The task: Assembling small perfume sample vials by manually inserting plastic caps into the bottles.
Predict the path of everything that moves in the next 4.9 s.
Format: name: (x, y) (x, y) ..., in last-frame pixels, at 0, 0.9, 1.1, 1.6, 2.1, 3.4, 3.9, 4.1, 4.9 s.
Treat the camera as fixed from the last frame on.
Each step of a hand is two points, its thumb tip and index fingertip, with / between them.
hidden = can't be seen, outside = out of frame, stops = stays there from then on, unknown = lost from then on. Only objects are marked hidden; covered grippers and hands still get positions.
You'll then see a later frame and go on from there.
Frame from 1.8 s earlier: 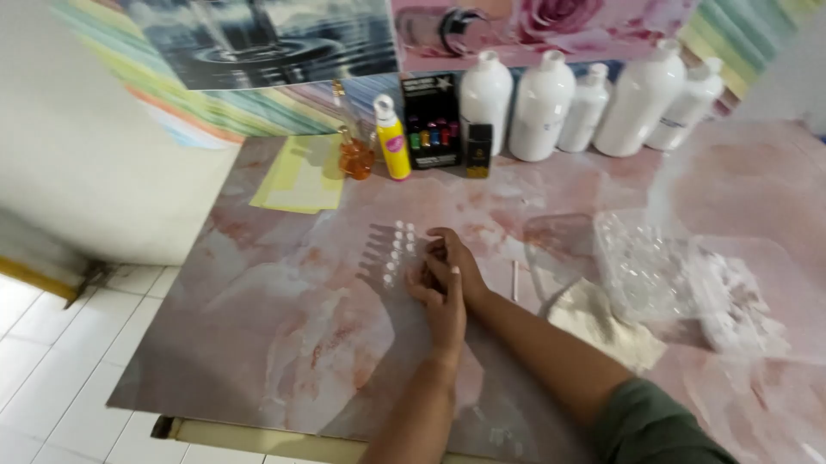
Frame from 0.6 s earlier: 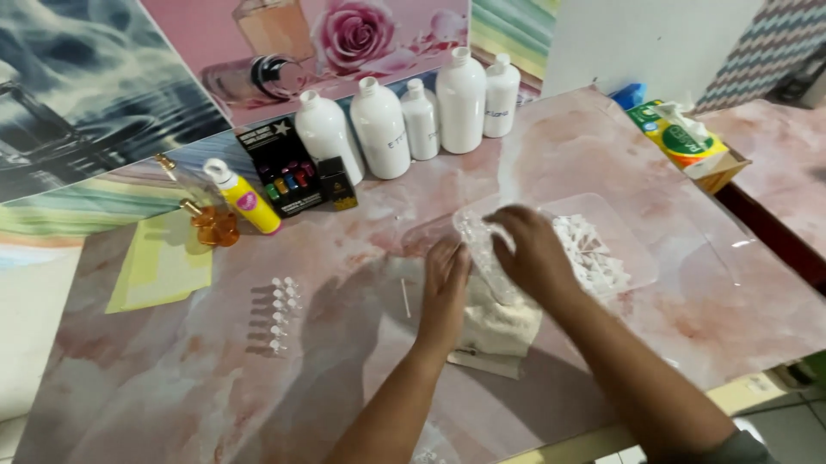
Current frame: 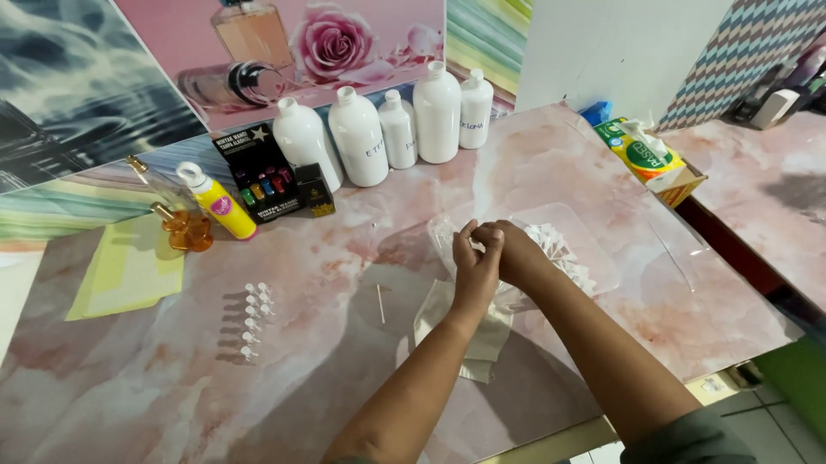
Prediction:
small clear glass vial: hidden (352, 308) (360, 297) (360, 297) (358, 294) (337, 294) (372, 310) stops
white cotton swab: (381, 304) (381, 304) (381, 304) (381, 304) (381, 304) hidden (400, 297) stops
left hand: (501, 229)/(474, 219) (360, 312)/(347, 286) (363, 303)/(353, 282) (366, 301)/(359, 285) (363, 300)/(357, 278) (341, 297)/(339, 283) (380, 315)/(373, 299) (384, 319)/(377, 302) (385, 320)/(378, 302)
right hand: (481, 258)/(471, 249) (359, 307)/(344, 289) (365, 299)/(352, 282) (368, 302)/(355, 284) (366, 302)/(356, 281) (383, 318)/(378, 321) (402, 291)/(411, 273) stops

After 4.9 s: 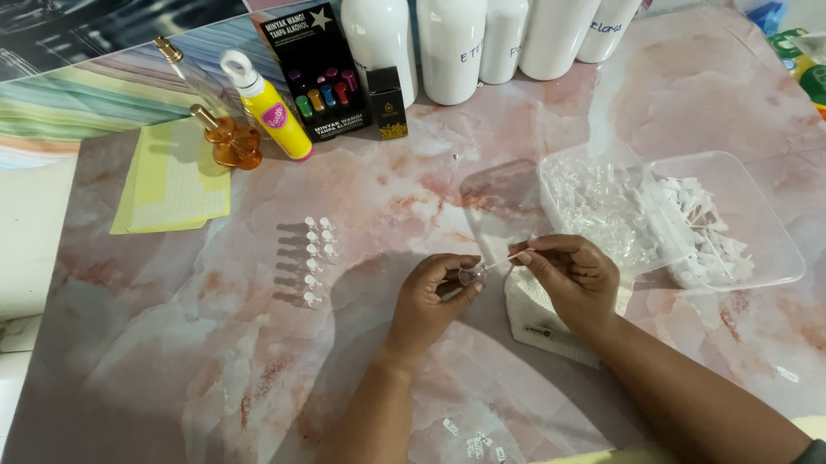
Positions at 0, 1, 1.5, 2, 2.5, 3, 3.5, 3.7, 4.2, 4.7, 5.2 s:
small clear glass vial: (471, 273) (476, 279) (472, 275) (475, 279) (473, 281) (483, 289) (488, 298) (490, 294) (484, 287) stops
white cotton swab: (508, 259) (497, 269) (505, 260) (501, 269) (505, 269) (499, 280) (501, 287) (513, 278) (498, 281) (505, 278) (497, 286)
left hand: (483, 286)/(475, 262) (480, 292)/(479, 261) (483, 286)/(477, 257) (481, 290)/(477, 259) (480, 295)/(479, 264) (497, 300)/(496, 274) (499, 310)/(491, 302) (501, 304)/(487, 293) (489, 300)/(476, 276) (488, 297)/(478, 281) (480, 306)/(479, 278)
right hand: (521, 255)/(530, 242) (519, 254)/(523, 248) (538, 239)/(543, 237) (530, 255)/(535, 251) (539, 247)/(545, 243) (509, 274)/(518, 261) (505, 280)/(506, 273) (508, 274)/(514, 283) (508, 273)/(510, 267) (512, 266)/(508, 271) (522, 284)/(507, 283)

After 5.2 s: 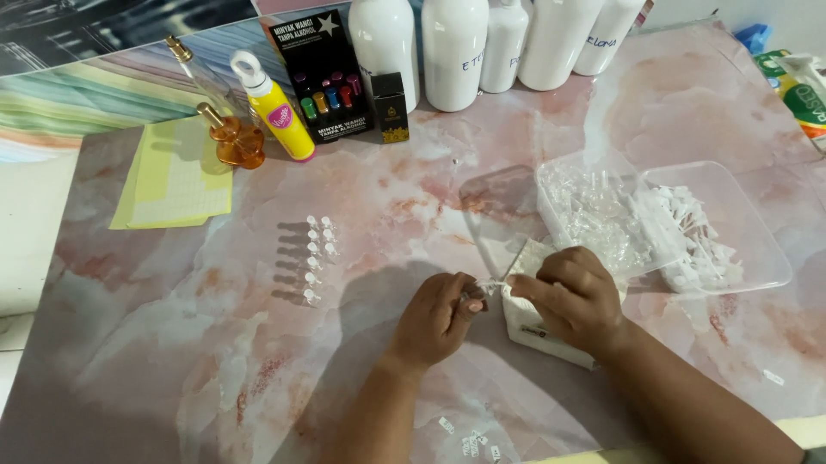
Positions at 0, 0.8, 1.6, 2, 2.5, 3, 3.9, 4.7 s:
white cotton swab: (497, 284) (499, 287) (491, 274) (491, 275) (499, 277) (550, 247) (551, 258) (511, 275)
left hand: (480, 303)/(480, 276) (485, 300)/(480, 293) (477, 287)/(470, 273) (481, 286)/(473, 272) (484, 290)/(476, 276) (483, 287)/(472, 270) (486, 292)/(478, 284) (488, 293)/(491, 267)
right hand: (522, 281)/(507, 280) (522, 286)/(512, 282) (511, 283)/(502, 274) (514, 262)/(502, 273) (515, 263)/(506, 275) (551, 250)/(538, 255) (547, 256)/(539, 263) (508, 270)/(506, 263)

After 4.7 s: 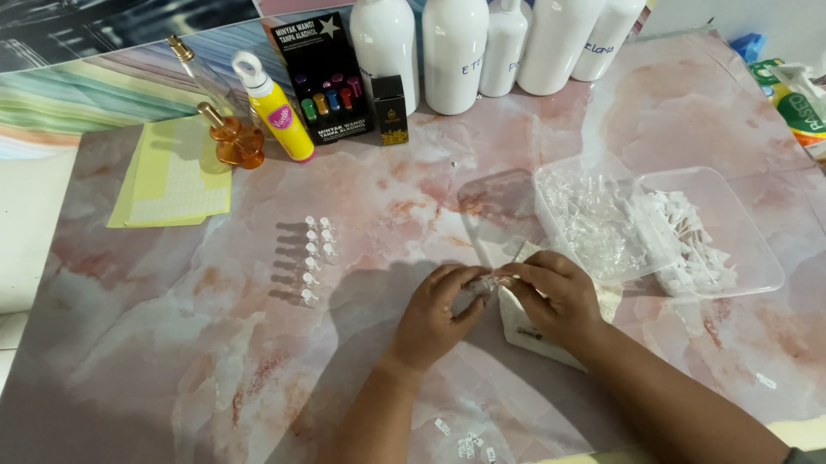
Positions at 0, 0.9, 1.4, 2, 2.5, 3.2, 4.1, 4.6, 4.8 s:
white cotton swab: (507, 277) (509, 286) (510, 287) (490, 288) (491, 284) (491, 280) (497, 280) (496, 283) (499, 277)
left hand: (485, 294)/(488, 269) (483, 294)/(485, 273) (482, 293)/(484, 270) (483, 295)/(466, 266) (479, 290)/(488, 270) (480, 285)/(479, 263) (488, 296)/(478, 268) (489, 288)/(488, 270) (484, 281)/(482, 260)

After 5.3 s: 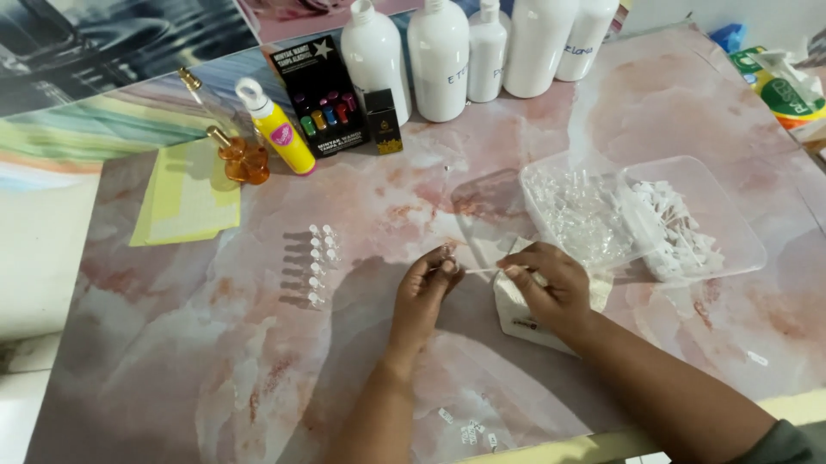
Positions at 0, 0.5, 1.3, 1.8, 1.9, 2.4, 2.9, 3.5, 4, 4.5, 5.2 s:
small clear glass vial: (450, 258) (433, 252) (455, 273) (462, 274) (468, 281) (486, 287) (473, 276) (468, 280) hidden hidden hidden
white cotton swab: (484, 271) (468, 265) (443, 255) stops
cream cloth: (536, 309) (536, 309) (548, 307) (529, 311) (519, 309) (514, 307) (500, 306) (487, 295) (493, 300) stops
left hand: (450, 263)/(450, 247) (438, 261)/(438, 245) (473, 280)/(458, 248) (474, 287)/(458, 249) (479, 291)/(466, 253) (503, 298)/(488, 264) (481, 285)/(469, 253) (475, 286)/(464, 253) (488, 294)/(478, 260) (492, 290)/(486, 264) (495, 297)/(480, 273)
right hand: (506, 262)/(501, 258) (476, 271)/(467, 264) (501, 282)/(510, 266) (508, 283)/(503, 255) (501, 288)/(494, 275) (495, 259)/(490, 251) (487, 268)/(488, 271) (472, 278)/(473, 263) (477, 278)/(470, 275) (483, 277)/(493, 272) (479, 293)/(489, 276)

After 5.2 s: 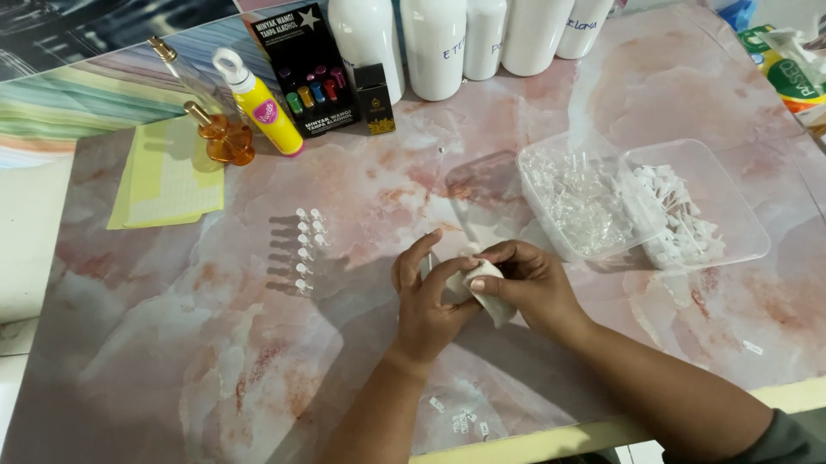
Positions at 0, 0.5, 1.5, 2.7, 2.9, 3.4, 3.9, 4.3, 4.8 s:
small clear glass vial: hidden hidden (474, 271) (474, 274) (467, 274) (454, 268) hidden hidden hidden
cream cloth: (492, 290) (497, 287) (487, 264) (494, 263) (498, 264) (498, 219) stops
left hand: (488, 287)/(473, 262) (490, 288)/(481, 259) (483, 277)/(469, 245) (486, 273)/(481, 261) (481, 270)/(473, 258) (460, 280)/(456, 252) (458, 284)/(441, 229) stops
right hand: (472, 283)/(482, 265) (473, 287)/(467, 263) (477, 261)/(489, 243) (483, 259)/(493, 240) (486, 261)/(498, 242) (485, 268)/(469, 240) (467, 270)/(458, 237) stops

